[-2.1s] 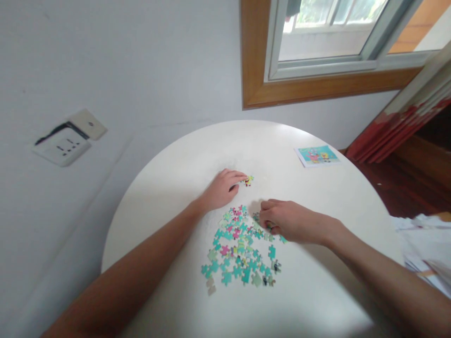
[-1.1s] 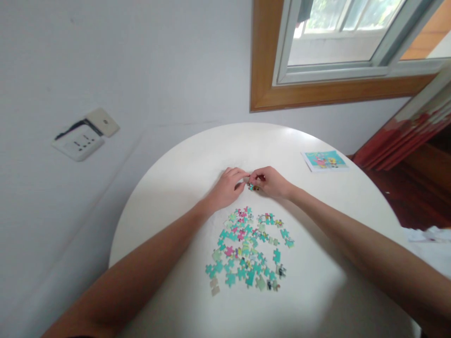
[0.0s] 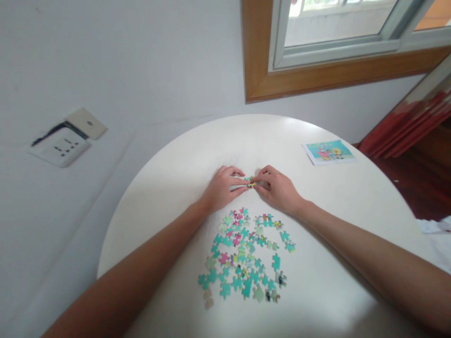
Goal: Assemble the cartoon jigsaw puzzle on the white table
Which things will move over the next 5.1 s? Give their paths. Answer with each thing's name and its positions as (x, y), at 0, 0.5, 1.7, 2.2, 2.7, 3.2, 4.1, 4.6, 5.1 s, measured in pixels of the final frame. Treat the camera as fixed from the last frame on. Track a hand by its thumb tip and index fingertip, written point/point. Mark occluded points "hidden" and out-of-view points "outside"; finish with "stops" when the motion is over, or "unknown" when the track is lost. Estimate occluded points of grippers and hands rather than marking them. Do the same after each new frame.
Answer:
yellow and teal puzzle piece: (243, 272) (243, 272) (243, 272) (242, 273) (240, 273) (271, 175) (263, 185) stops
left hand: (246, 188)/(251, 184) (236, 181)/(248, 183) (242, 185)/(255, 183) (243, 185)/(256, 182) stops
right hand: (258, 186)/(251, 183) (268, 176)/(259, 176) (240, 252)/(235, 257) (238, 284)/(239, 268) (238, 274)/(236, 282) (274, 175)/(270, 175) (264, 183)/(262, 186) (268, 178)/(266, 181) (275, 179)/(265, 179)

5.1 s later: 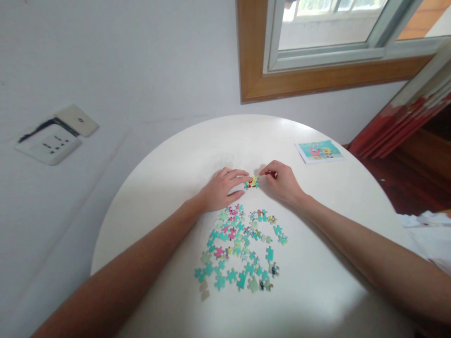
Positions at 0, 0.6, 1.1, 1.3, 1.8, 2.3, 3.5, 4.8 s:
right hand: (268, 177)/(259, 177) (256, 187)/(253, 177) (255, 187)/(252, 178) (255, 187)/(252, 177) (255, 187)/(253, 177) (255, 187)/(252, 177) (259, 181)/(255, 177) (264, 274)/(265, 283)

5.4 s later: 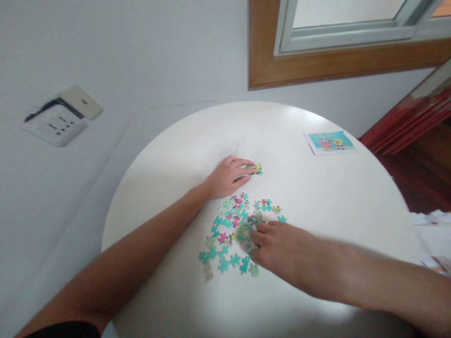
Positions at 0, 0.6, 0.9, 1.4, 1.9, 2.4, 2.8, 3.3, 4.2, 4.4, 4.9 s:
teal puzzle piece with yellow edge: (259, 223) (259, 223) (259, 223) (259, 223) (259, 223) (259, 223) (259, 223) (259, 223) (257, 218) (256, 216) (269, 167)
right hand: (266, 258)/(265, 264) (265, 173)/(263, 175) (270, 167)/(266, 167) (264, 170)/(263, 174) (259, 172)/(260, 176) (266, 172)/(257, 172) (265, 176)/(256, 178) (267, 181)/(258, 185) (265, 224)/(257, 227) (261, 215)/(259, 224) (268, 167)/(267, 169)

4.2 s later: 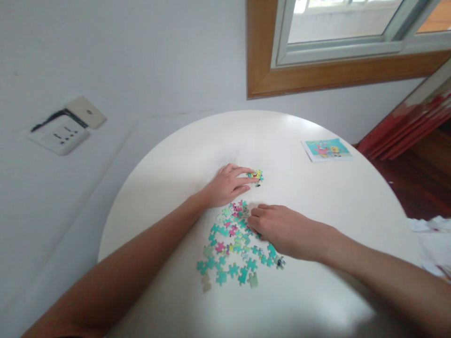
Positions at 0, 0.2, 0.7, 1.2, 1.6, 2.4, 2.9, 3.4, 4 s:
teal puzzle piece with yellow edge: (256, 226) (255, 224) (268, 174) (266, 172) (271, 167) (266, 174) stops
right hand: (265, 232)/(257, 235) (260, 223)/(258, 233) (267, 174)/(266, 176) (267, 175)/(264, 174) (272, 166)/(265, 167) (267, 170)/(268, 172) (267, 175)/(266, 178) (270, 170)/(268, 174) (263, 178)/(259, 180)

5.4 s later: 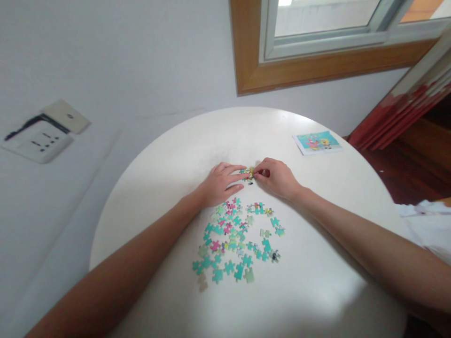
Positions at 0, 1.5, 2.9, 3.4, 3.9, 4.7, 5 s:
black-marked teal puzzle piece: (276, 255) (261, 229) (245, 182) stops
right hand: (257, 174)/(253, 175) (264, 230)/(266, 237) (253, 170)/(251, 165) (259, 165)/(255, 166) (262, 166)/(255, 166) (260, 174)/(257, 171) (258, 175)/(256, 173)

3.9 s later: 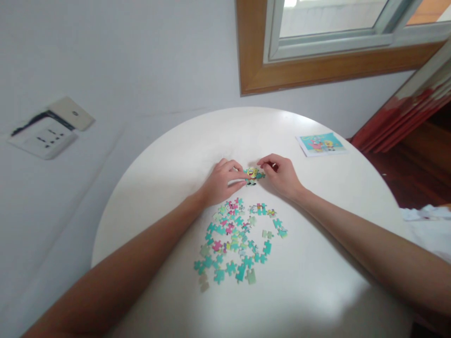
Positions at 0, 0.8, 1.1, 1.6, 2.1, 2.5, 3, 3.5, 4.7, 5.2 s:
left hand: (246, 183)/(252, 178) (247, 186)/(253, 179) (247, 185)/(254, 183) (245, 183)/(254, 179) (245, 183)/(255, 176) (245, 183)/(255, 177) (243, 180)/(253, 175) (239, 172)/(247, 172) stops
right hand: (265, 166)/(258, 167) (263, 174)/(260, 171) (261, 175)/(258, 173) (260, 174)/(259, 173) (261, 175)/(260, 173) (261, 175)/(260, 174) (262, 172)/(260, 170) (233, 207)/(228, 208) (213, 241)/(203, 241) (199, 237)/(195, 235)

